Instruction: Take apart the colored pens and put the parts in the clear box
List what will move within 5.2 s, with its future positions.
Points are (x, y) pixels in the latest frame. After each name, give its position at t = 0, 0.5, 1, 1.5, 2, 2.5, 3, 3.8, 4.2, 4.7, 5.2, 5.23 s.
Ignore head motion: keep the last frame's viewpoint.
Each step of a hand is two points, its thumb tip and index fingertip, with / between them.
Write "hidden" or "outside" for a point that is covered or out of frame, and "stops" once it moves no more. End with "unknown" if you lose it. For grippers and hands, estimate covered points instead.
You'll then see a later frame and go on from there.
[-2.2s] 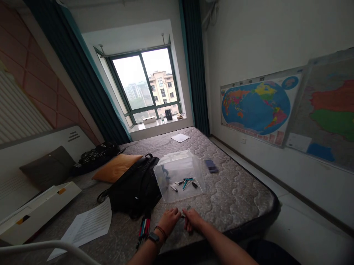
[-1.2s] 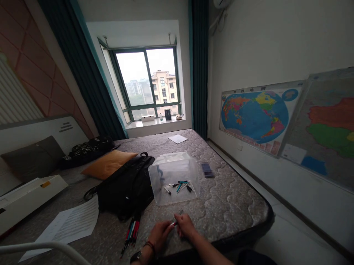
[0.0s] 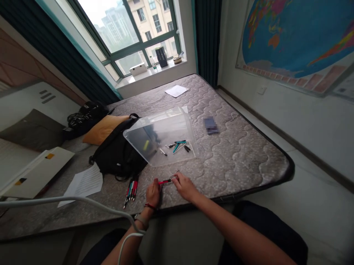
red pen with black grip: (166, 182) (165, 182) (164, 182) (165, 178) (167, 181) (163, 183) (160, 196) (159, 198) (158, 196) (144, 193) (163, 198) (164, 197)
left hand: (157, 180)/(161, 191) (157, 179)/(160, 190) (158, 177)/(158, 189) (157, 175)/(157, 186) (162, 176)/(160, 188) (159, 186)/(158, 189) (157, 202)/(157, 199) (155, 197)/(155, 197) (151, 195)/(153, 207) (145, 192)/(146, 203) (160, 191)/(161, 205) (162, 192)/(163, 205)
right hand: (173, 180)/(173, 182) (171, 180)/(174, 189) (174, 177)/(173, 184) (174, 172)/(177, 181) (172, 175)/(177, 186) (172, 176)/(176, 187) (167, 187)/(171, 199) (167, 188)/(173, 200) (169, 185)/(173, 197) (175, 177)/(177, 185) (166, 193)/(166, 192) (166, 193)/(166, 193)

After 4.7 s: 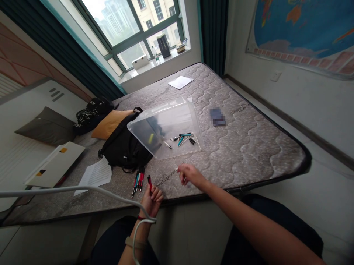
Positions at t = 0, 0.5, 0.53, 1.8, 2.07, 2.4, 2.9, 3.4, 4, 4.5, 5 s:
red pen with black grip: (150, 184) (169, 189) (170, 188) (170, 144) stops
left hand: (151, 183)/(152, 193) (166, 182)/(167, 195) (167, 183)/(168, 196) (164, 182)/(172, 195) (165, 183)/(176, 192) (167, 184)/(177, 196) (166, 186)/(174, 192) (157, 186)/(160, 188) (145, 179)/(141, 181) (147, 182)/(150, 182) (165, 180)/(167, 179)
right hand: (180, 169)/(182, 177) (171, 184)/(172, 183) (171, 184)/(172, 184) (172, 195)/(170, 191) (175, 192)/(172, 190) (175, 195)/(172, 195) (177, 203)/(176, 202) (189, 156)/(188, 167) (176, 181)/(182, 188) stops

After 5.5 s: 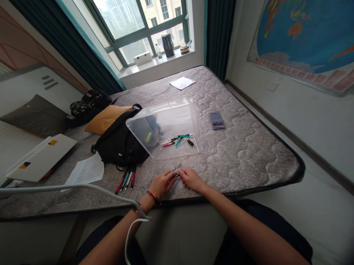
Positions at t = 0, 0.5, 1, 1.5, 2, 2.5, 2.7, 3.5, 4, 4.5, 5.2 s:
red pen with silver clip: (176, 175) (169, 176) (172, 179) (169, 176) (167, 174) (168, 175) (167, 177) (165, 172) (170, 173) (170, 177) (173, 171)
left hand: (176, 179)/(177, 176) (161, 179)/(162, 185) (165, 184)/(163, 182) (159, 175)/(160, 184) (157, 173)/(155, 185) (157, 174)/(158, 185) (157, 175)/(158, 185) (155, 175)/(158, 183) (161, 179)/(160, 181) (163, 180)/(161, 179) (172, 177)/(174, 170)
right hand: (178, 170)/(180, 179) (179, 167)/(183, 176) (180, 165)/(184, 175) (179, 170)/(181, 177) (179, 169)/(180, 178) (177, 168)/(181, 178) (178, 169)/(182, 179) (195, 153)/(188, 162) (182, 164)/(183, 173) (177, 172)/(180, 180) (177, 171)/(182, 178)

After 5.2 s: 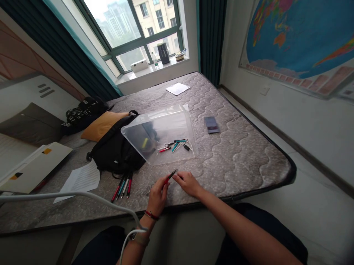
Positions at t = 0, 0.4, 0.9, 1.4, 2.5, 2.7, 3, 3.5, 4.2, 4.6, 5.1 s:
red pen with silver clip: (169, 177) (169, 185) (171, 185) (169, 185) (165, 183) (165, 183) (165, 184) (166, 183) (170, 185) stops
left hand: (168, 184)/(169, 176) (171, 189)/(171, 183) (172, 186)/(173, 186) (171, 189)/(173, 185) (163, 185)/(165, 184) (163, 185)/(165, 185) (164, 186)/(166, 186) (164, 186)/(167, 184) (172, 187)/(172, 187) stops
right hand: (173, 178)/(178, 185) (172, 179)/(176, 187) (173, 177)/(179, 186) (172, 181)/(176, 189) (178, 173)/(179, 177) (184, 163)/(185, 168) (177, 174)/(180, 179) (173, 183)/(177, 187) (173, 179)/(179, 187) (173, 181)/(176, 184) (172, 180)/(176, 183)

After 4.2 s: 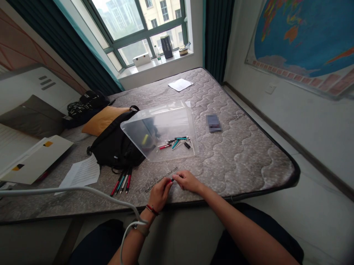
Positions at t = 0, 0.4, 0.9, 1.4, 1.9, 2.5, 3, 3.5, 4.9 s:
red pen with silver clip: (170, 182) (170, 181) (168, 182) (168, 182) (169, 181) (168, 181) (168, 181) (168, 180) (159, 179)
black pen grip: hidden hidden hidden hidden hidden hidden (174, 176) (176, 174) (182, 161)
left hand: (171, 184)/(172, 183) (170, 182)/(172, 186) (170, 182)/(171, 186) (170, 181)/(172, 185) (170, 181)/(172, 185) (170, 180)/(172, 185) (170, 180)/(172, 185) (170, 180)/(172, 184) (165, 176)/(166, 180)
right hand: (173, 176)/(179, 184) (172, 178)/(176, 181) (172, 177)/(176, 180) (172, 177)/(174, 179) (174, 178)/(175, 175) (173, 178)/(174, 173) (175, 180)/(173, 172) (174, 177)/(175, 175) (182, 162)/(184, 162)

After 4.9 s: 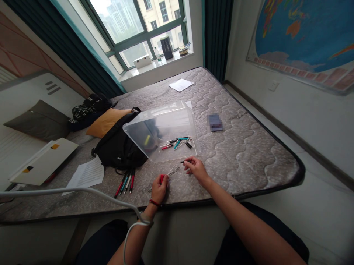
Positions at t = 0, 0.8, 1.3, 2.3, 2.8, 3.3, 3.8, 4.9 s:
red pen with silver clip: (161, 179) (160, 179) (165, 179) (169, 179) (169, 179) (164, 179) (164, 180) (176, 171)
black pen grip: (184, 161) (179, 149) stops
right hand: (184, 162)/(186, 162) (181, 167)/(180, 165) (177, 171)/(177, 171) (186, 162)/(188, 158) (181, 184)/(173, 175) (179, 168)/(176, 155) (181, 180)/(179, 181) (179, 169)/(180, 176)

